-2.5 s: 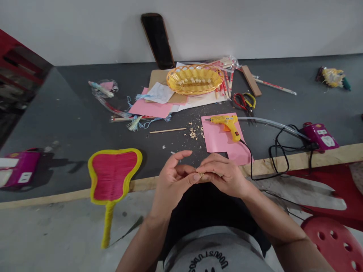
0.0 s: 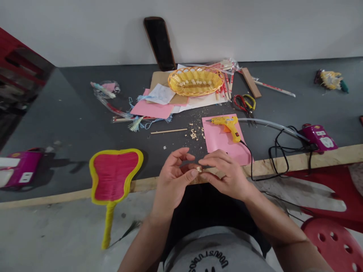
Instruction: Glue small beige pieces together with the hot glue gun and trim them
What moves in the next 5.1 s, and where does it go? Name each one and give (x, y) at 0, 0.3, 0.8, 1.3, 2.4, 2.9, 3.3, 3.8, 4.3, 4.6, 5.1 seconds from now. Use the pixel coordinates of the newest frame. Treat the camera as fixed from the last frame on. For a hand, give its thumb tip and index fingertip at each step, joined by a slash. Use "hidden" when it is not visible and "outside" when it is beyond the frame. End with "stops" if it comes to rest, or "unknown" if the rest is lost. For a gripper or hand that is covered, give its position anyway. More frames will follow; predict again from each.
left hand: (198, 171)/(187, 151) (199, 172)/(186, 152) (196, 171)/(187, 152) (195, 169)/(188, 153) (197, 171)/(188, 154) (193, 170)/(185, 153) (195, 169)/(185, 153) (197, 170)/(184, 152) (198, 171)/(190, 158) (199, 172)/(200, 160) (198, 173)/(189, 156)
right hand: (203, 173)/(197, 167) (204, 171)/(198, 170) (218, 160)/(215, 168) (203, 170)/(200, 170) (205, 167)/(204, 172) (218, 155)/(221, 170) (201, 167)/(199, 167) (201, 165)/(198, 170) (203, 165)/(198, 166) (202, 167)/(199, 168) (202, 169)/(200, 172)

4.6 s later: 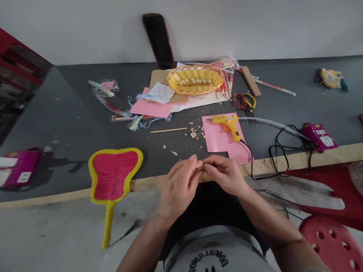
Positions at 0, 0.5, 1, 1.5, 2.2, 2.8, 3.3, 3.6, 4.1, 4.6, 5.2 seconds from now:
left hand: (199, 171)/(200, 159) (198, 172)/(189, 155) (198, 173)/(195, 162) (196, 172)/(183, 155) (200, 170)/(190, 152) (199, 169)/(185, 151) (200, 168)/(187, 152) (200, 169)/(187, 152) (194, 165)/(187, 151) (201, 170)/(189, 151) (201, 172)/(190, 155)
right hand: (202, 166)/(199, 167) (203, 168)/(200, 171) (204, 170)/(202, 173) (201, 168)/(197, 169) (205, 169)/(199, 168) (205, 168)/(196, 168) (202, 170)/(197, 169) (204, 171)/(196, 171) (202, 172)/(197, 169) (203, 173)/(197, 170) (202, 176)/(197, 173)

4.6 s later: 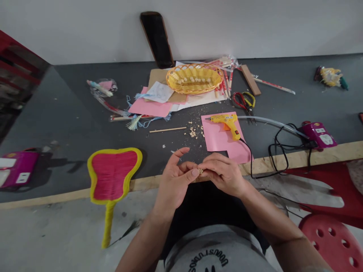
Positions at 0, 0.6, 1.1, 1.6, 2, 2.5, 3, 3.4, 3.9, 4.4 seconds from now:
small glued cluster of beige pieces: (201, 171) (200, 173) (196, 168) (200, 167) (197, 167) (204, 166) (185, 103) (181, 75) (186, 79) (185, 81)
left hand: (200, 170)/(188, 151) (200, 171)/(189, 154) (196, 168)/(187, 153) (198, 171)/(201, 163) (195, 169)/(198, 166) (200, 169)/(207, 169) (187, 109)/(187, 106) (180, 80)/(183, 79) (184, 81)/(187, 80) (182, 79)/(186, 81)
right hand: (202, 172)/(196, 169) (201, 175)/(196, 172) (201, 172)/(194, 160) (201, 168)/(197, 169) (203, 169)/(198, 173) (207, 168)/(209, 171) (242, 144)/(243, 161) (245, 131)/(242, 146) (233, 128)/(234, 142) (232, 128)/(232, 140)

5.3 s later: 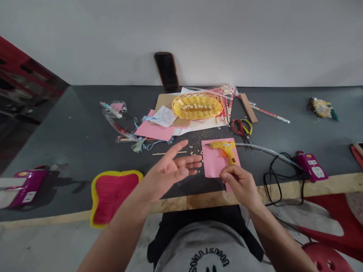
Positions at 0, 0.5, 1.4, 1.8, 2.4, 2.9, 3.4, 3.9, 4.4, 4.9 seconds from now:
yellow hot glue gun: (225, 147) (225, 147) (225, 147) (225, 147) (228, 142) (226, 144) (226, 144) (226, 144) (227, 143) (235, 136)
tiny beige wood piece: hidden hidden hidden hidden hidden hidden (188, 149) (187, 160) (184, 146) (189, 154)
left hand: (190, 165)/(188, 140) (188, 204)/(181, 163) (172, 177)/(171, 165) (171, 177)/(171, 164) (177, 169)/(180, 158) (188, 154)/(193, 153) (187, 151)/(190, 150) (189, 160)/(188, 157) (185, 147)/(183, 144) (191, 154)/(190, 154)
right hand: (222, 172)/(222, 178) (200, 181)/(197, 182) (269, 173)/(266, 179) (240, 165)/(240, 157) (233, 151)/(235, 149) (216, 163)/(213, 162) (222, 166)/(220, 169) (246, 147)/(244, 148) (229, 150)/(235, 151) (238, 142)/(239, 139)

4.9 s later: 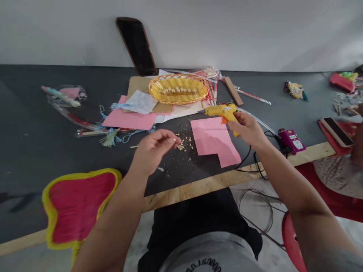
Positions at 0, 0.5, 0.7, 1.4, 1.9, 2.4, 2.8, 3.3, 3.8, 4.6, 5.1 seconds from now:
yellow hot glue gun: (225, 113) (242, 102) (225, 101) (187, 114) (199, 120) (199, 117) (191, 119) (185, 122) stops
pink paper sheet with a notched corner: (213, 141) (218, 144) (222, 157) (219, 161) (209, 155) stops
tiny beige wood piece: (175, 140) hidden hidden hidden (166, 132) (159, 126) (161, 130) stops
left hand: (177, 139)/(176, 140) (212, 164)/(216, 163) (219, 180)/(223, 174) (222, 187)/(225, 180) (169, 131)/(166, 135) (160, 125)/(158, 128) (162, 128)/(163, 130) stops
right hand: (227, 122)/(228, 120) (242, 110)/(242, 113) (226, 111)/(226, 115) (198, 120)/(201, 125) (203, 139)/(201, 129) (205, 127)/(200, 126) (202, 129)/(196, 133) (198, 133)/(194, 136) (197, 132)/(194, 138) (195, 132)/(196, 141) (196, 133)/(194, 142)

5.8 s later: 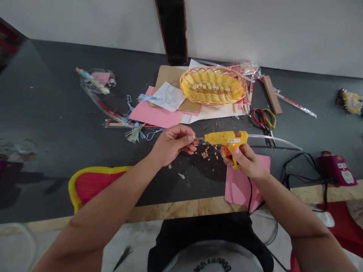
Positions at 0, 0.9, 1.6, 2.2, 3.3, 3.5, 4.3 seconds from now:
yellow hot glue gun: (229, 141) hidden (246, 133) stops
tiny beige wood piece: (195, 138) (197, 144) (196, 145) (198, 148) stops
left hand: (197, 138)/(193, 136) (199, 145)/(195, 141) (200, 146)/(196, 143) (201, 150)/(198, 146) stops

